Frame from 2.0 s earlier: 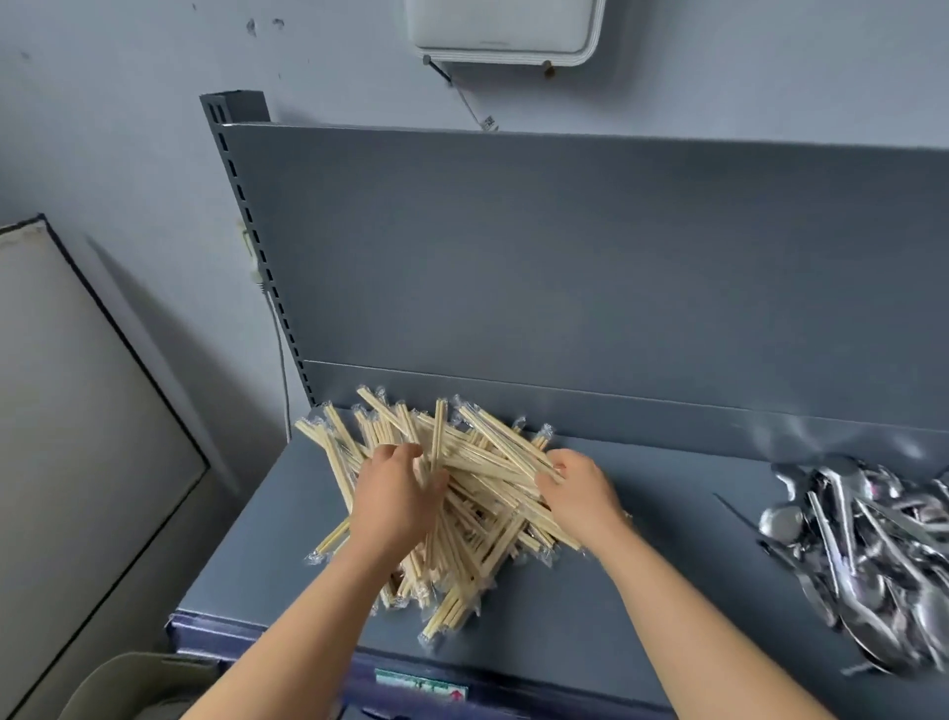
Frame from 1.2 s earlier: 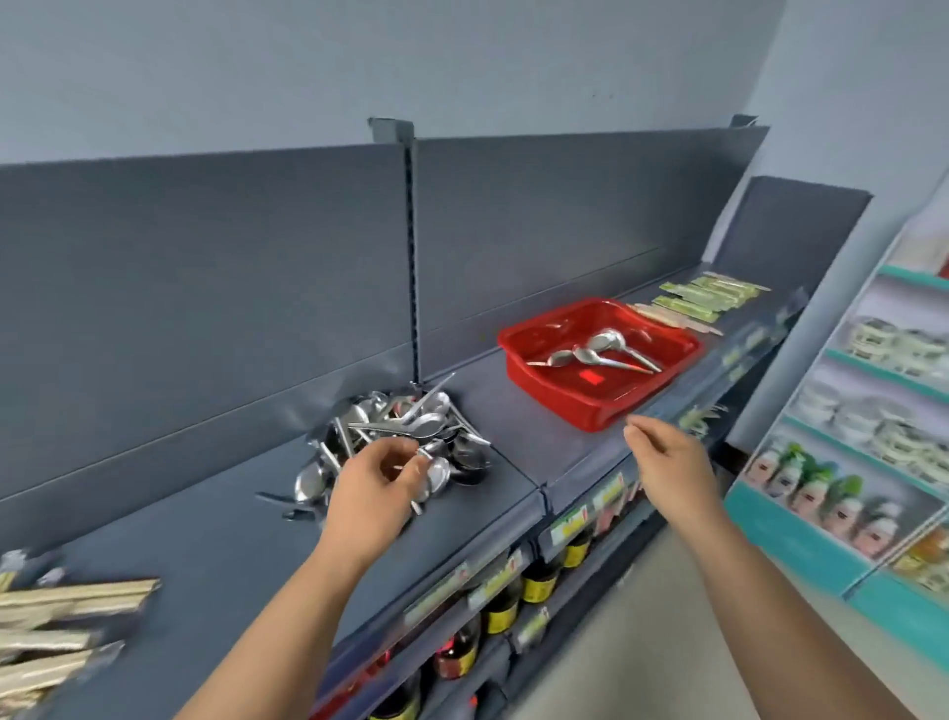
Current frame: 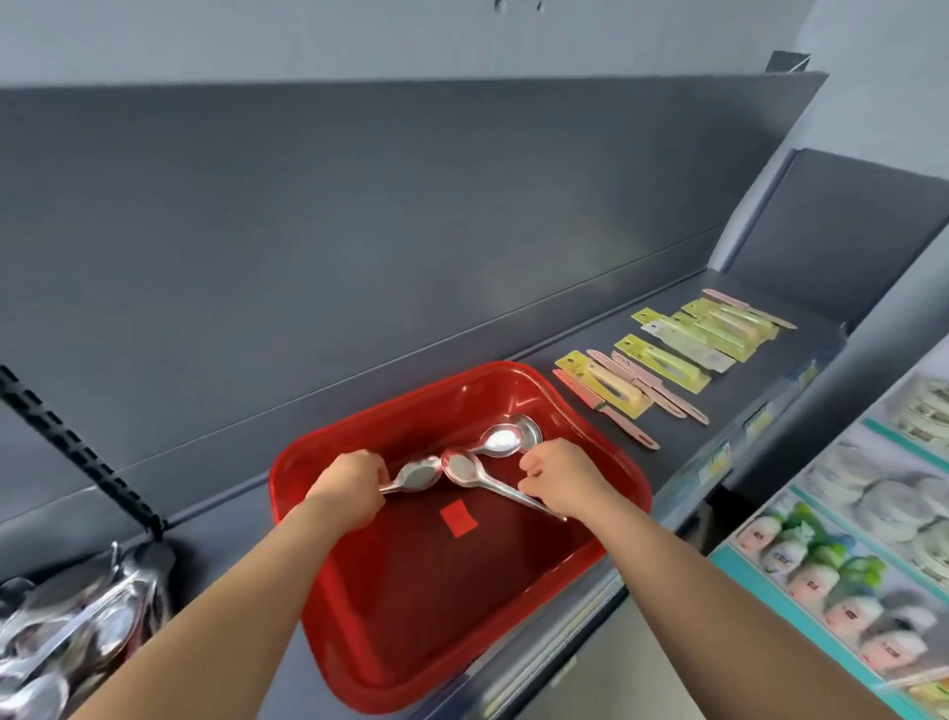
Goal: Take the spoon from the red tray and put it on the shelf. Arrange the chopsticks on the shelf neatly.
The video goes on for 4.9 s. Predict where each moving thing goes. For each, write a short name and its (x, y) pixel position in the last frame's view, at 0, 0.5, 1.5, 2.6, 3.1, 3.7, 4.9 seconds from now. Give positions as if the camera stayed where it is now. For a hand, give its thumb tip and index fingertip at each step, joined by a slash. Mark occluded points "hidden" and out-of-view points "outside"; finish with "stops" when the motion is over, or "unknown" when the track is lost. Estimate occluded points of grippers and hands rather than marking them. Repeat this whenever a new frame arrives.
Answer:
metal spoon: (411, 477) (427, 421) (409, 439) outside outside hidden hidden
metal spoon: (489, 482) (486, 472) (432, 428) outside outside outside hidden
small bunch of metal spoons: (509, 439) (509, 439) (534, 455) (97, 606) (87, 638) hidden hidden
left hand: (371, 494)/(384, 487) (424, 445)/(415, 454) (431, 468)/(413, 479) outside outside outside unknown
right hand: (525, 485)/(525, 474) (504, 490)/(529, 494) (532, 472)/(544, 463) (85, 660)/(114, 648) (68, 691)/(92, 673) outside outside

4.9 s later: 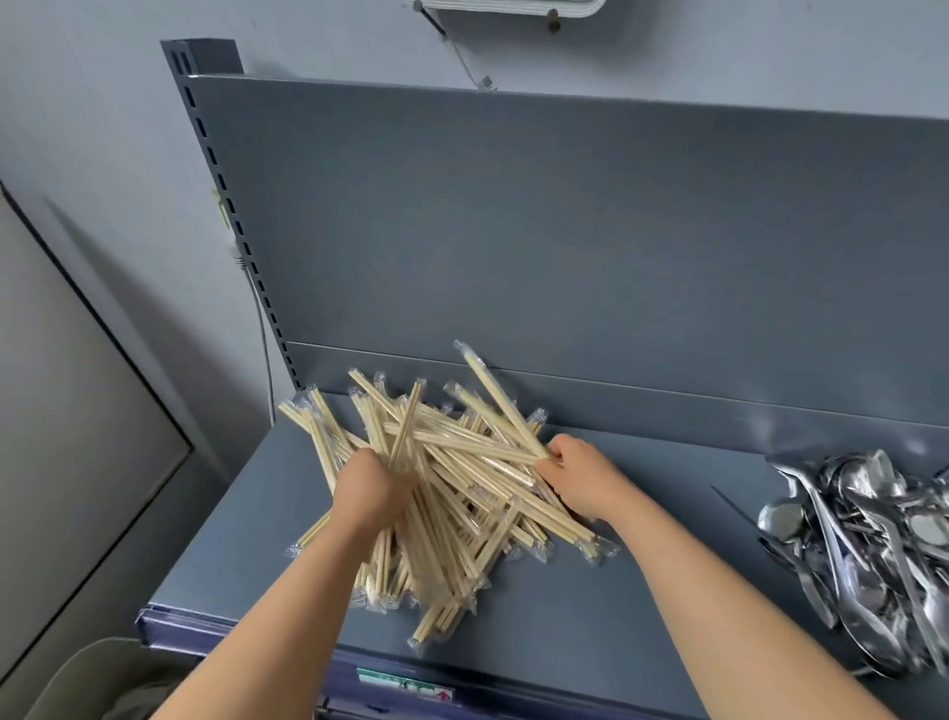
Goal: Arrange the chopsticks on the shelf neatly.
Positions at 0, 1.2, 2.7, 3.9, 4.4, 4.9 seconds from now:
bundle of wrapped chopsticks: (445, 475) (438, 473) (447, 470) (588, 396) (707, 413) (714, 318)
left hand: (404, 472)/(393, 485) (423, 470)/(405, 482) (430, 460)/(432, 485) (612, 385)/(608, 383) (714, 435)/(702, 421) (720, 336)/(723, 335)
right hand: (541, 459)/(547, 471) (512, 508)/(535, 512) (505, 477)/(524, 489) (593, 477)/(617, 505) (684, 356)/(674, 337) (714, 393)/(716, 348)

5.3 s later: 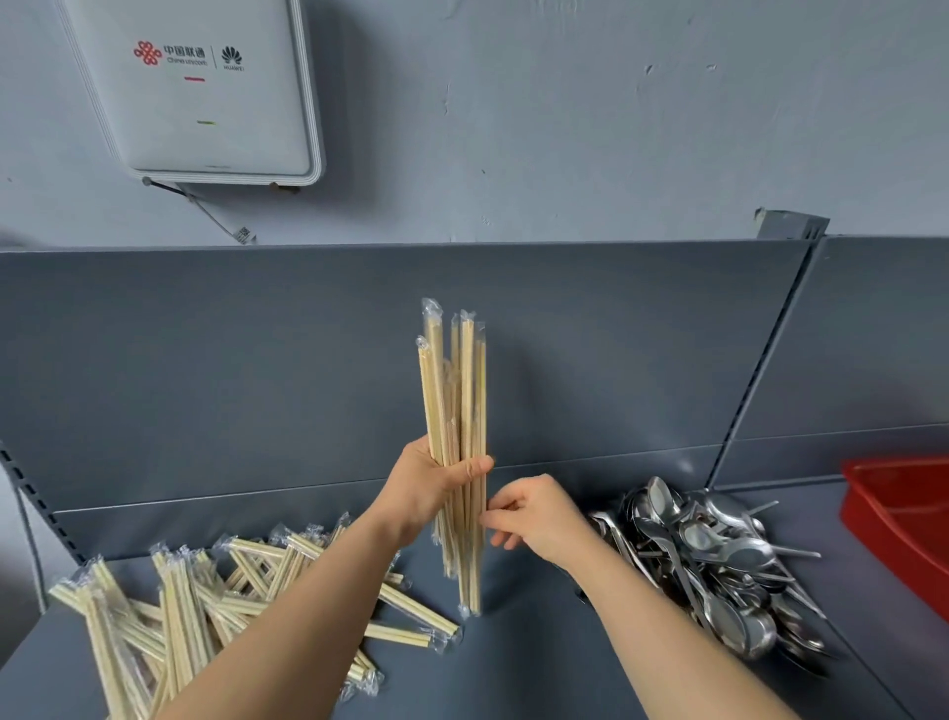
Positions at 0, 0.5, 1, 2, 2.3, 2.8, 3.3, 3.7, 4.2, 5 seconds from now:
bundle of wrapped chopsticks: (458, 453) (475, 481) (478, 512) (483, 624) (482, 649) (465, 665) (469, 643) stops
bundle of wrapped chopsticks: hidden hidden hidden hidden hidden hidden (314, 639) (303, 666) (341, 642) (310, 658)
left hand: (492, 458)/(483, 453) (506, 509)/(492, 499) (509, 528)/(491, 517) (414, 592)/(391, 571) (381, 622)/(371, 605) (353, 631)/(325, 566) (279, 692)/(239, 629) (263, 683)/(250, 639) (243, 637)/(161, 610) (198, 677)/(150, 595)
right hand: (481, 521)/(481, 521) (479, 390)/(476, 364) (473, 417)/(455, 400) (444, 537)/(457, 538) (435, 563)/(464, 562) (418, 557)/(465, 523) (327, 640)/(361, 644) (307, 708)/(342, 676) (335, 669)/(353, 672) (307, 616)/(322, 631)

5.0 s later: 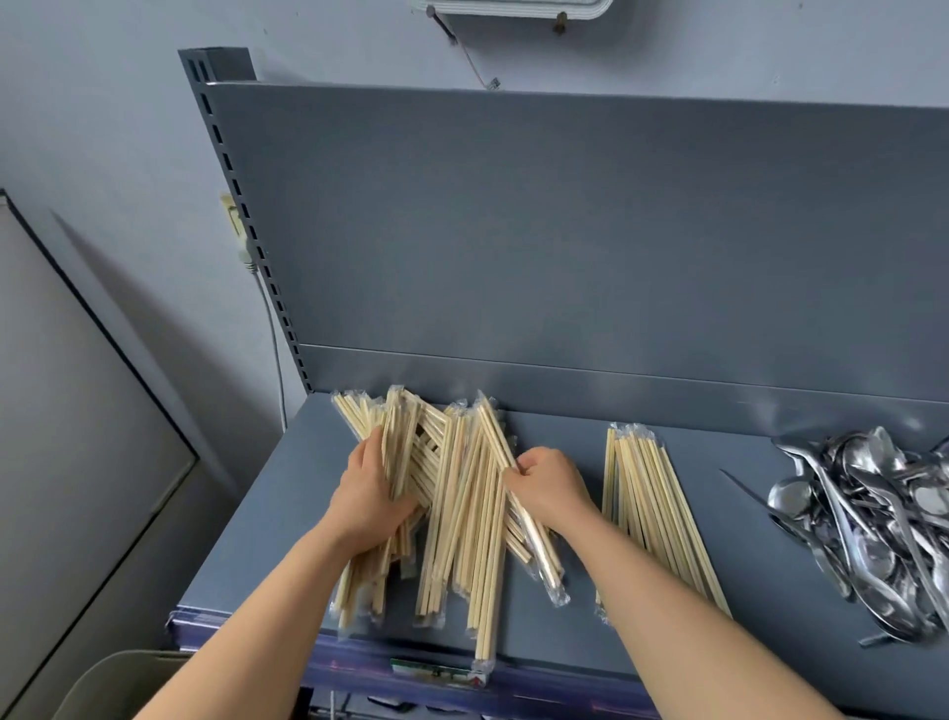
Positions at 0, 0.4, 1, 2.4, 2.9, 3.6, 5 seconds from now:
bundle of wrapped chopsticks: (504, 505) (481, 512) (475, 509) (572, 510) (612, 456) (585, 521) (598, 529)
left hand: (416, 495)/(377, 424) (429, 487)/(370, 428) (427, 495)/(369, 437) (598, 445)/(592, 456) (632, 422)/(624, 423) (611, 464)/(585, 465) (424, 470)/(365, 433)
right hand: (501, 471)/(516, 487) (461, 498)/(488, 498) (456, 481)/(483, 483) (576, 487)/(587, 485) (626, 329)/(593, 322) (673, 502)/(693, 503) (440, 502)/(494, 465)

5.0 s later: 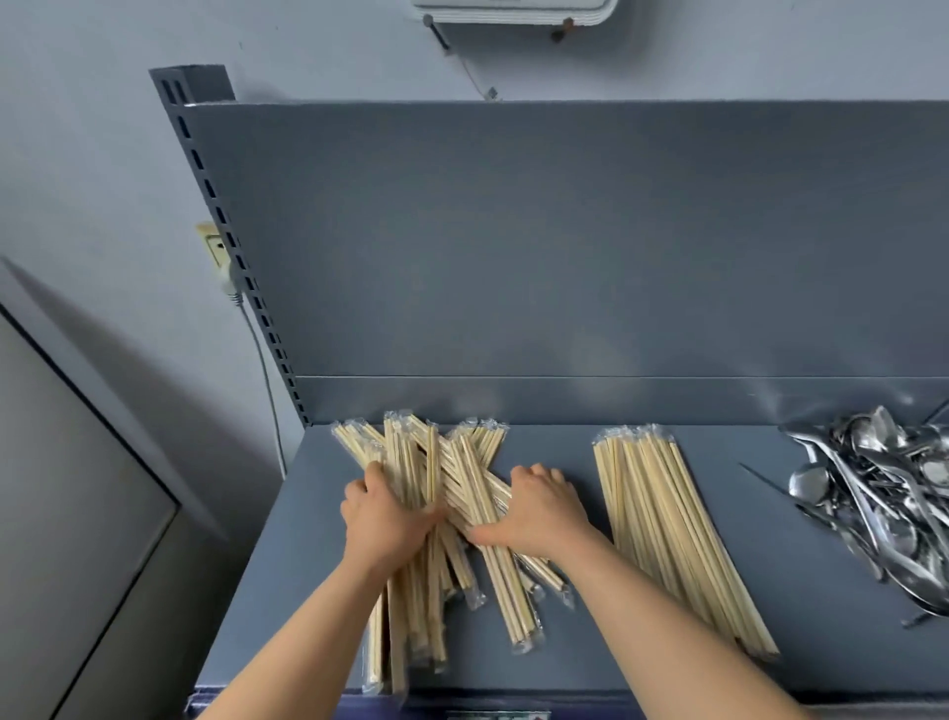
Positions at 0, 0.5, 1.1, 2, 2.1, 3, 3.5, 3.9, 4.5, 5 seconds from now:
bundle of wrapped chopsticks: (672, 534) (672, 534) (672, 534) (672, 534) (672, 534) (672, 534) (666, 547) (651, 542) (647, 533) (647, 533)
bundle of wrapped chopsticks: (635, 534) (635, 534) (635, 534) (635, 534) (635, 534) (635, 534) (635, 534) (621, 540) (601, 536) (601, 536)
bundle of wrapped chopsticks: (497, 531) (498, 501) (563, 484) (558, 406) (567, 407) (584, 504) (581, 533) (582, 536) (568, 533) (568, 533)
bundle of wrapped chopsticks: (406, 549) (404, 549) (421, 521) (421, 521) (421, 521) (421, 521) (421, 521) (421, 521) (416, 553) (365, 553)
left hand: (446, 498)/(375, 465) (432, 486)/(362, 458) (485, 432)/(459, 422) (578, 356)/(578, 363) (590, 366)/(590, 374) (599, 465)/(590, 482) (579, 482)/(559, 491) (554, 494)/(560, 520) (450, 484)/(386, 477) (392, 498)/(387, 515)
right hand: (467, 530)/(515, 484) (504, 519)/(527, 521) (525, 488)/(540, 494) (548, 464)/(556, 441) (596, 400)/(589, 384) (675, 454)/(688, 443) (663, 510)/(691, 527) (641, 501)/(652, 496) (518, 491)/(533, 487) (449, 532)/(480, 524)

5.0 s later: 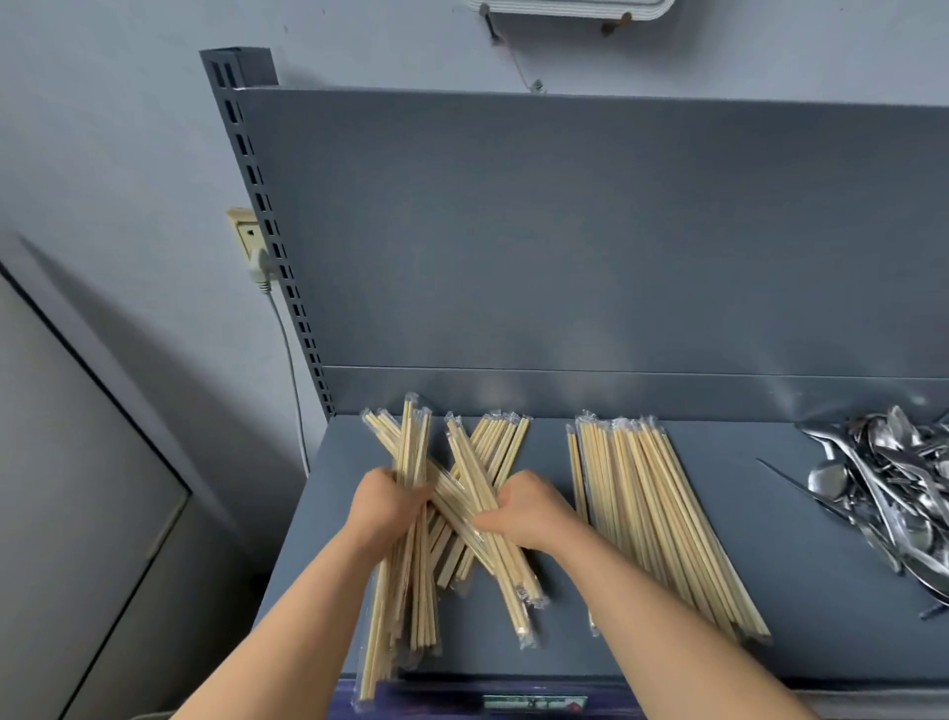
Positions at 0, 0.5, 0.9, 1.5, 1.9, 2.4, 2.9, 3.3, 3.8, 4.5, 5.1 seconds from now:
bundle of wrapped chopsticks: (675, 523) (675, 523) (675, 523) (675, 523) (675, 523) (675, 523) (690, 531) (679, 523) (679, 523) (642, 526) (608, 503)
bundle of wrapped chopsticks: (630, 523) (630, 523) (630, 523) (630, 523) (630, 523) (630, 523) (630, 523) (630, 523) (630, 523) (601, 523) (580, 506)
bundle of wrapped chopsticks: (596, 505) (596, 505) (596, 505) (596, 505) (596, 505) (596, 505) (596, 505) (596, 505) (596, 505) (575, 520) (566, 508)
bundle of wrapped chopsticks: (403, 542) (415, 516) (485, 478) (572, 442) (573, 469) (574, 517) (563, 524) (549, 525) (549, 525) (551, 520) (551, 510)
bundle of wrapped chopsticks: (467, 497) (467, 497) (467, 497) (467, 497) (467, 497) (467, 497) (467, 497) (472, 493) (452, 506) (526, 522) (544, 518)
left hand: (422, 488)/(418, 505) (468, 466)/(446, 478) (523, 429)/(514, 435) (610, 432)/(592, 420) (601, 423)/(589, 424) (602, 457)/(574, 471) (548, 476)/(532, 455) (480, 453)/(423, 449) (454, 503)/(419, 458) (503, 493)/(498, 500) (493, 467)/(488, 468)
right hand: (481, 522)/(514, 515) (503, 499)/(513, 509) (507, 492)/(507, 486) (589, 288)/(553, 286) (638, 334)/(613, 322) (655, 486)/(697, 476) (619, 514)/(668, 485) (587, 471)/(610, 423) (509, 506)/(497, 506) (564, 496)/(648, 463) (533, 556)/(578, 443)

